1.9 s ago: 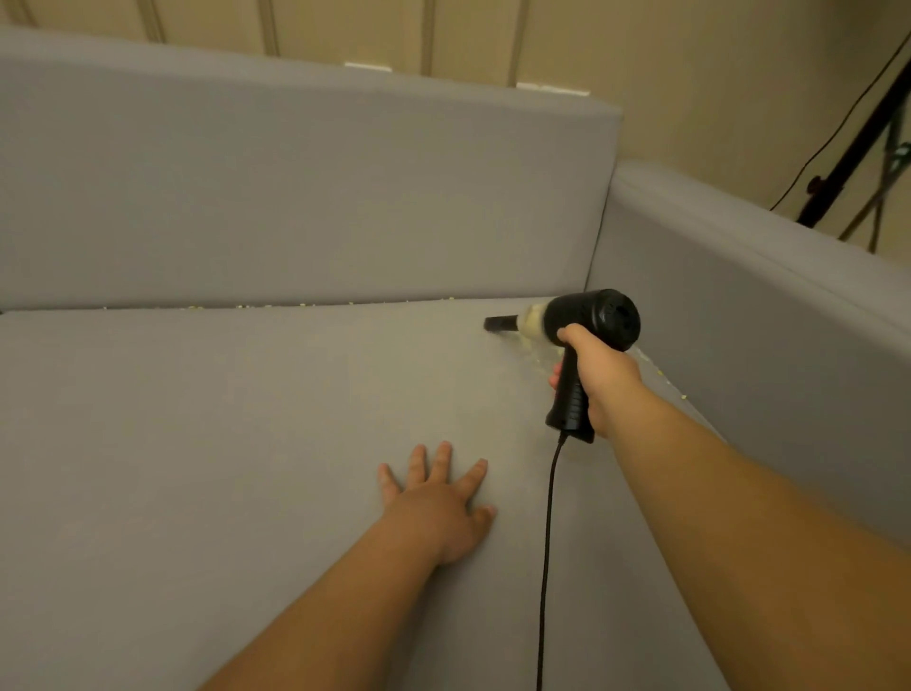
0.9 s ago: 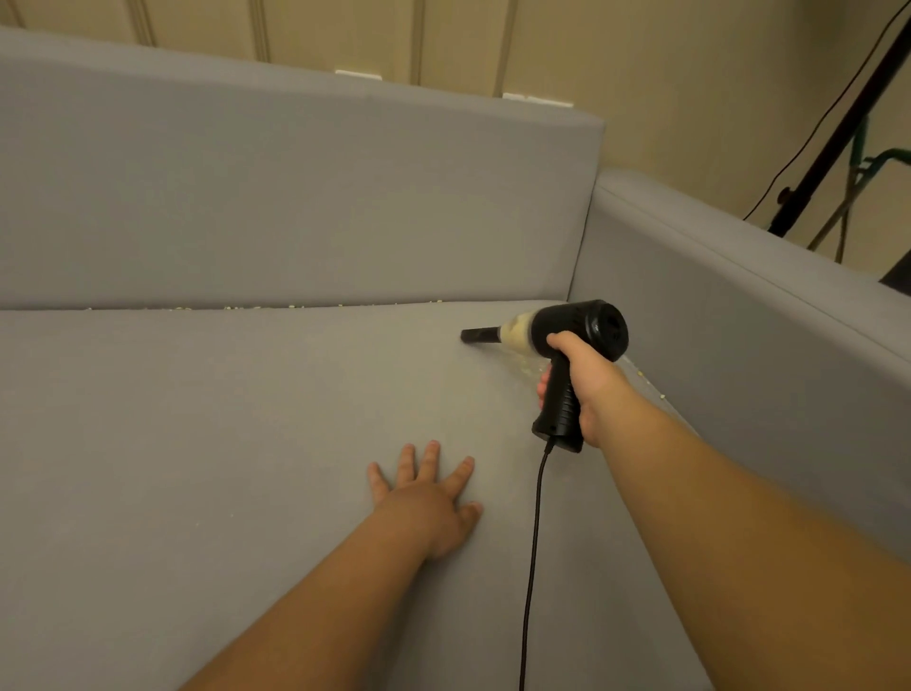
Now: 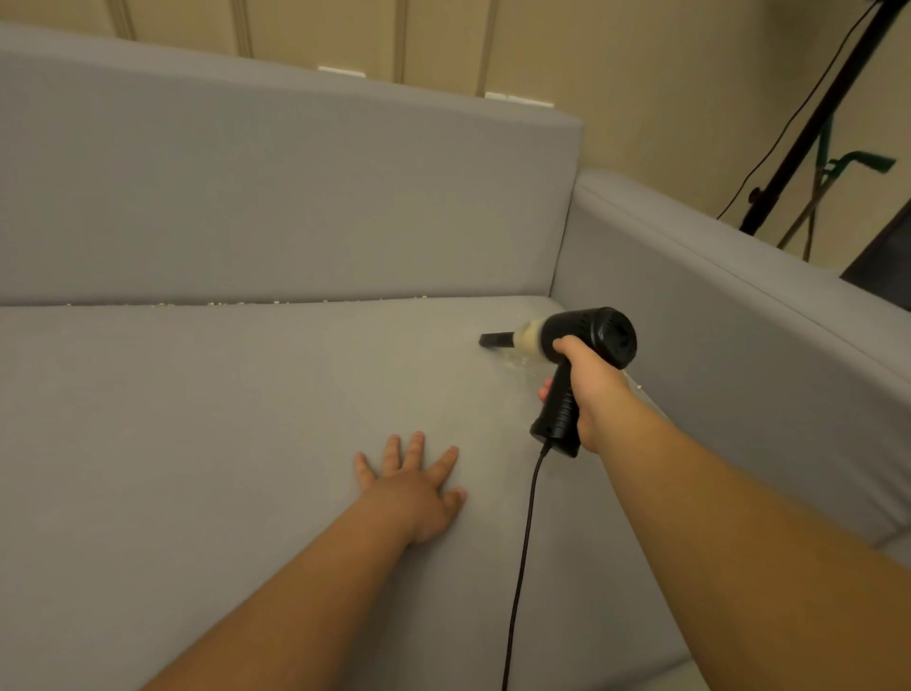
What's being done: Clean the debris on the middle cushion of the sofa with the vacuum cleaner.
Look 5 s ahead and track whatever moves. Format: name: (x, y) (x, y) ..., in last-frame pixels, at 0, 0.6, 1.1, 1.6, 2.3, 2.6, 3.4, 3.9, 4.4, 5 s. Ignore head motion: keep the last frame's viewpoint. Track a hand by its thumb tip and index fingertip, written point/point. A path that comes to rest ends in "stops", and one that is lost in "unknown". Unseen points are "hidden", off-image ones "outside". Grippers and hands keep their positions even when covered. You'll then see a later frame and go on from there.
black handheld vacuum cleaner: (576, 338) (608, 355) (606, 370) (627, 388) (608, 392) (638, 406) (643, 403) (642, 387) (670, 382) (671, 385)
left hand: (463, 487)/(453, 443) (464, 494)/(453, 449) (457, 519)/(448, 470) (527, 513)/(519, 468) (505, 515)/(501, 468) stops
right hand: (547, 349)/(559, 365) (572, 365)/(583, 382) (569, 373)/(581, 399) (589, 396)/(601, 417) (575, 403)/(585, 424) (601, 413)/(613, 430) (602, 415)/(612, 433) (602, 404)/(618, 422) (626, 398)/(641, 415) (626, 411)/(651, 431)

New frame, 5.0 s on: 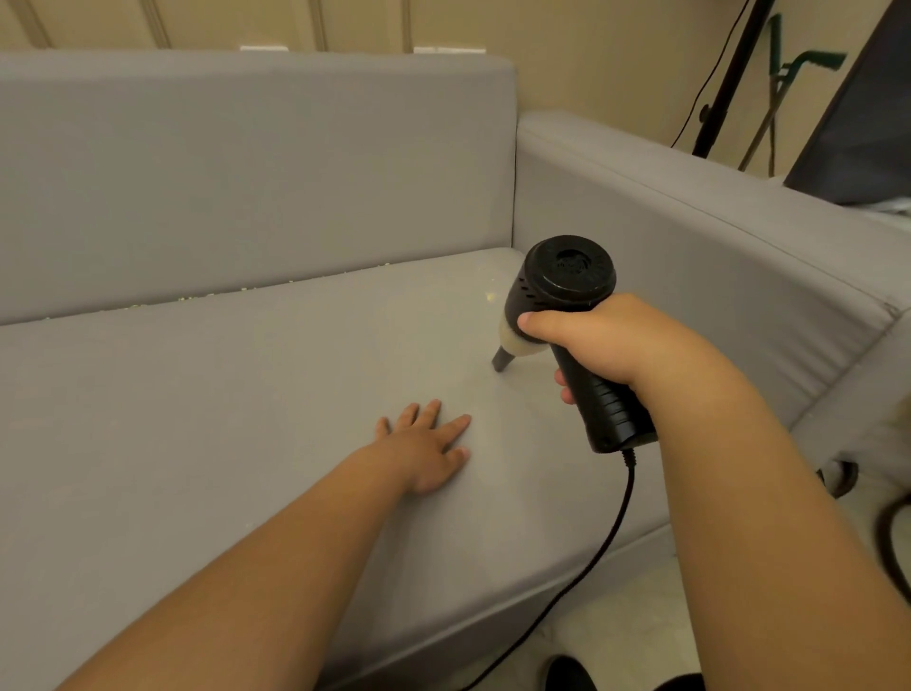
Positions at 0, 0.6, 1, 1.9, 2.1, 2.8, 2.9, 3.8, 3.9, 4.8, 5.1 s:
black handheld vacuum cleaner: (559, 291) (587, 303) (573, 296) (534, 273) (526, 270) (562, 252) (552, 257) (631, 305) (636, 324) (618, 333) (561, 305)
left hand: (465, 445)/(464, 411) (469, 448)/(465, 413) (477, 442)/(471, 405) (477, 410)/(471, 379) (475, 411)/(471, 379) (477, 411)/(471, 380) (476, 410)/(470, 380) (515, 443)/(502, 406) (519, 448)/(507, 411) (482, 456)/(467, 419) (428, 448)/(414, 412)
right hand: (523, 320)/(549, 335) (545, 322)/(560, 337) (541, 306)/(553, 319) (506, 272)/(510, 289) (501, 268)/(505, 288) (533, 266)/(547, 278) (523, 269)/(536, 280) (590, 325)/(607, 343) (594, 345)/(607, 365) (581, 345)/(594, 358) (530, 312)/(542, 330)

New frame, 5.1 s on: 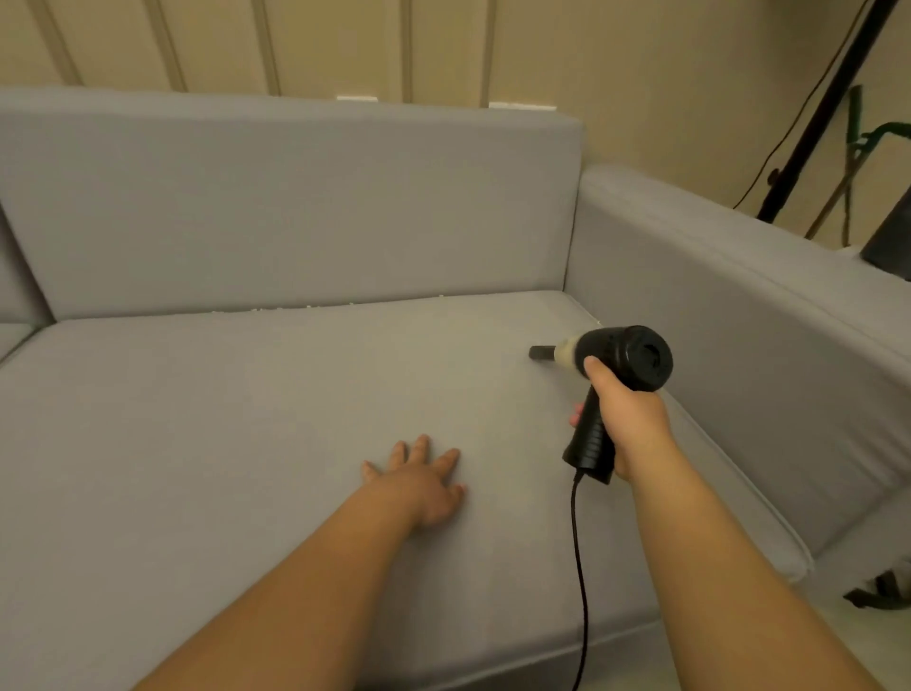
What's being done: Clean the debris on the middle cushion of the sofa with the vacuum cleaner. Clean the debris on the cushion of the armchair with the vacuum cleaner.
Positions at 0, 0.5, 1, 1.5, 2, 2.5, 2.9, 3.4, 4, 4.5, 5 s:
black handheld vacuum cleaner: (613, 359) (457, 352) (332, 356) (317, 366) (548, 348) (666, 355) (603, 350) (552, 336) (485, 266) outside hidden
left hand: (466, 482)/(454, 444) (401, 468)/(393, 432) (253, 504)/(244, 461) (255, 492)/(249, 451) (440, 467)/(437, 427) (458, 472)/(454, 432) (449, 471)/(446, 432) (436, 462)/(434, 424) (383, 404)/(376, 377) outside unknown
right hand: (582, 362)/(592, 381) (435, 368)/(444, 387) (308, 372)/(326, 389) (297, 386)/(314, 405) (527, 367)/(536, 387) (631, 366)/(640, 389) (579, 367)/(587, 390) (528, 349)/(535, 364) (472, 294)/(479, 312) outside unknown

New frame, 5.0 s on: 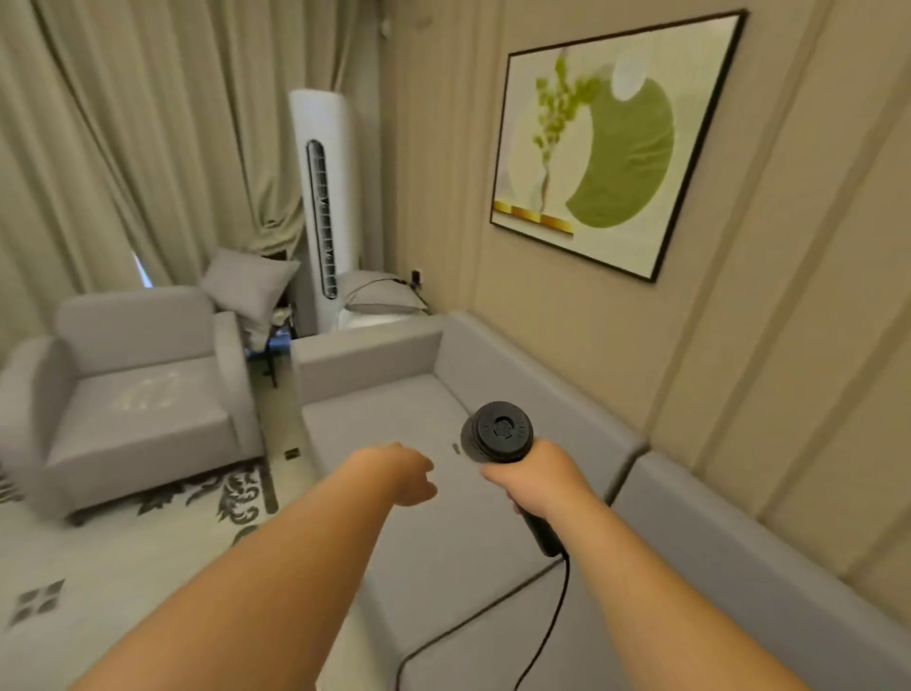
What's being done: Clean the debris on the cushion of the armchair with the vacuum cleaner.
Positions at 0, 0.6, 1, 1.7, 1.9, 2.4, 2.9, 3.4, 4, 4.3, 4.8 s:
black handheld vacuum cleaner: (500, 439) (279, 363) (233, 320) (163, 290) (156, 296) (128, 326) (140, 352) (149, 356) (130, 365) (129, 367) (124, 372)
left hand: (433, 484)/(429, 458) (216, 437)/(212, 426) (187, 389)/(181, 378) (134, 335)/(132, 327) (130, 336)/(126, 332) (113, 365)/(110, 362) (123, 407)/(122, 401) (132, 414)/(127, 405) (128, 420)/(118, 411) (130, 420)/(118, 411) (118, 431)/(106, 418)
right hand: (487, 472)/(498, 472) (273, 388)/(287, 389) (227, 338)/(241, 340) (157, 302)/(166, 303) (148, 306)/(156, 306) (119, 334)/(127, 338) (134, 360)/(138, 360) (143, 364)/(146, 363) (126, 374)/(127, 375) (124, 377)/(125, 377) (118, 381)/(119, 382)

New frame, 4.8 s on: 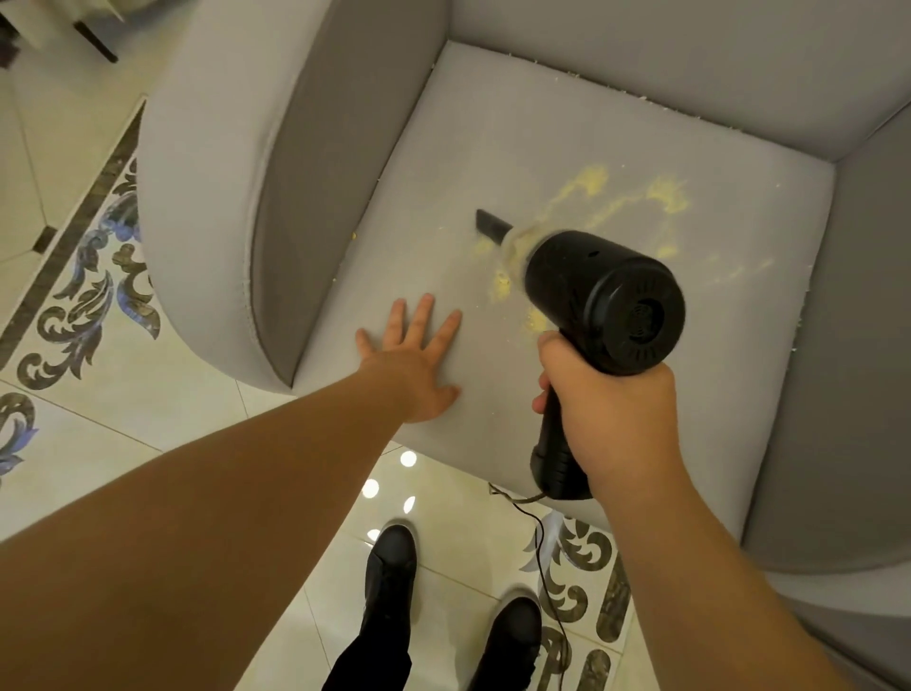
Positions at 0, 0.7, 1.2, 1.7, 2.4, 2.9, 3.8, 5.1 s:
black handheld vacuum cleaner: (589, 299) (549, 406) (533, 443) (621, 364) (534, 353) (509, 269) (717, 239) (673, 286)
left hand: (461, 387)/(455, 309) (446, 422)/(444, 342) (445, 440)/(444, 363) (455, 427)/(466, 352) (462, 433)/(462, 351) (448, 416)/(462, 344) (529, 397)/(534, 320) (529, 393)/(531, 320)
right hand: (546, 345)/(548, 354) (510, 463)/(515, 476) (498, 504)/(501, 521) (574, 410)/(577, 414) (507, 404)/(509, 414) (483, 306)/(490, 315) (667, 273)/(671, 276) (628, 321)/(634, 325)

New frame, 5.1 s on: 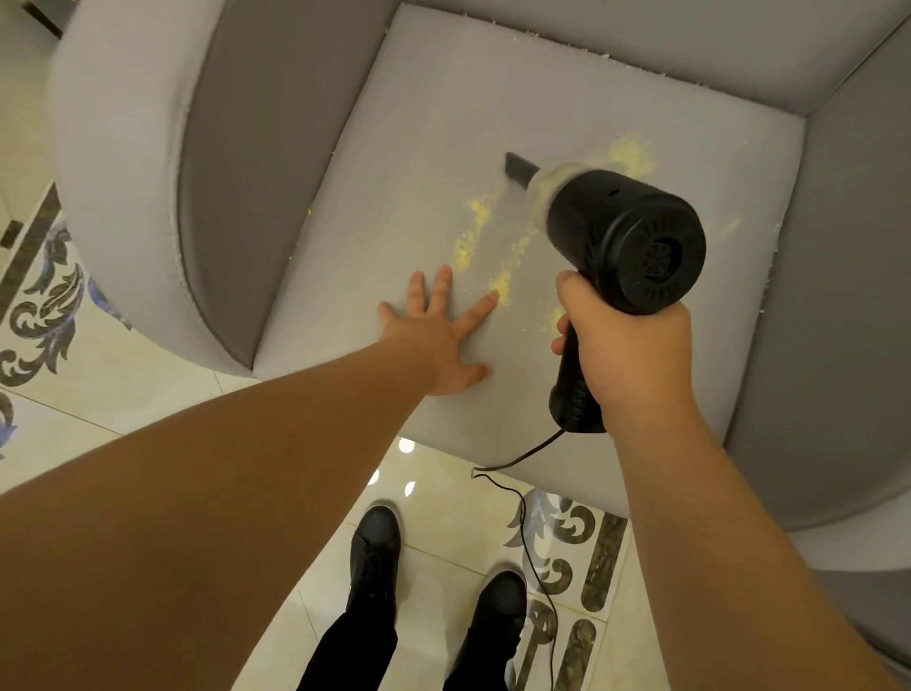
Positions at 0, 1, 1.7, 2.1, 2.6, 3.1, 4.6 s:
black handheld vacuum cleaner: (612, 241) (563, 300) (569, 342) (532, 378) (534, 391) (546, 411) (627, 436)
left hand: (491, 366)/(492, 291) (469, 389)/(461, 315) (469, 385)/(459, 315) (466, 407)/(455, 336) (463, 426)/(455, 352) (457, 436)/(454, 362) (500, 417)/(498, 347)
right hand: (569, 280)/(575, 284) (522, 343)/(525, 352) (515, 378)/(523, 381) (485, 423)/(497, 416) (490, 433)/(503, 433) (504, 459)/(509, 448) (576, 474)/(592, 475)

